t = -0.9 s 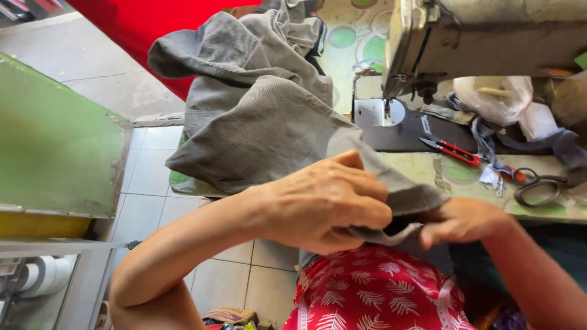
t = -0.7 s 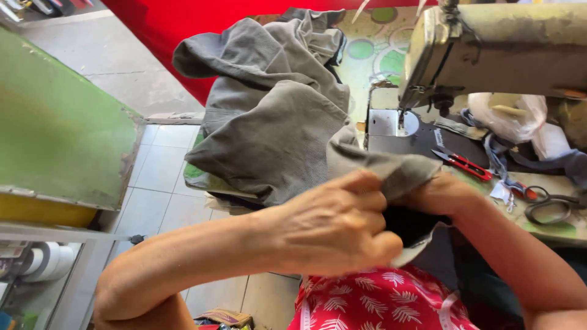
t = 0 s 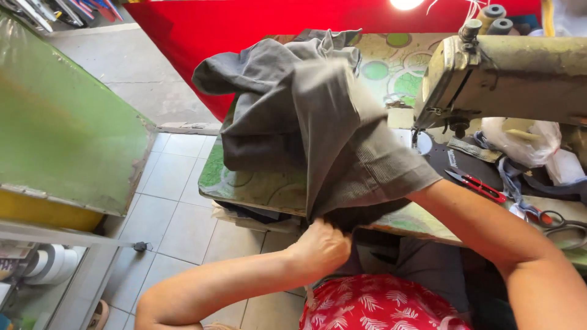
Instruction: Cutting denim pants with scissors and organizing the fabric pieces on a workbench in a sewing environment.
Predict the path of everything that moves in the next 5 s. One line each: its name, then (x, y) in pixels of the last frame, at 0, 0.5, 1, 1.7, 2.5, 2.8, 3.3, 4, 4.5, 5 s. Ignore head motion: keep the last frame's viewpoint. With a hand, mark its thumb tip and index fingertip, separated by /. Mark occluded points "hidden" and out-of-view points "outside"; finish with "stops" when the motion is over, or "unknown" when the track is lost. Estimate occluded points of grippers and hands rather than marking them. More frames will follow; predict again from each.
grey corduroy pants: (307, 124) (313, 124) (314, 117) (321, 132) (320, 114) (322, 110) (314, 121) (315, 113) (326, 104) (326, 104)
left hand: (336, 242)/(342, 242) (342, 218)/(344, 225) (351, 210)/(337, 205) (369, 160)/(373, 155) (349, 159)/(344, 141) (410, 166)/(410, 135) (418, 156)/(410, 140) (392, 135)/(391, 136) unknown
right hand: (400, 191)/(392, 184) (393, 191)/(391, 188) (387, 200)/(393, 200) (376, 203)/(370, 176) (373, 247)/(363, 214) (373, 239)/(365, 212) (471, 183)/(472, 180) (461, 140)/(458, 150) (470, 148)/(463, 152) (470, 147)/(465, 150)

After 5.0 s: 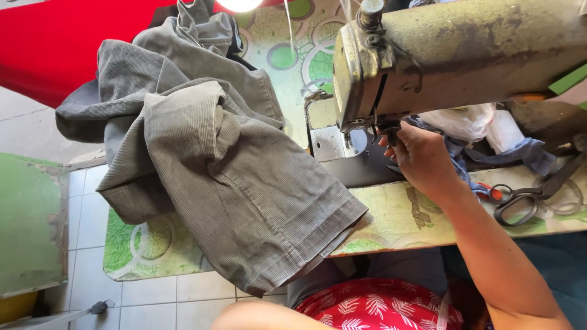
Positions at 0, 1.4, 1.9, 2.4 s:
left hand: outside/(480, 318) (309, 148)/(303, 151) (312, 207)/(310, 202) (287, 162)/(285, 176)
right hand: (390, 141)/(386, 148) (372, 172)/(356, 164) (370, 174)/(351, 165) (370, 177)/(352, 167)

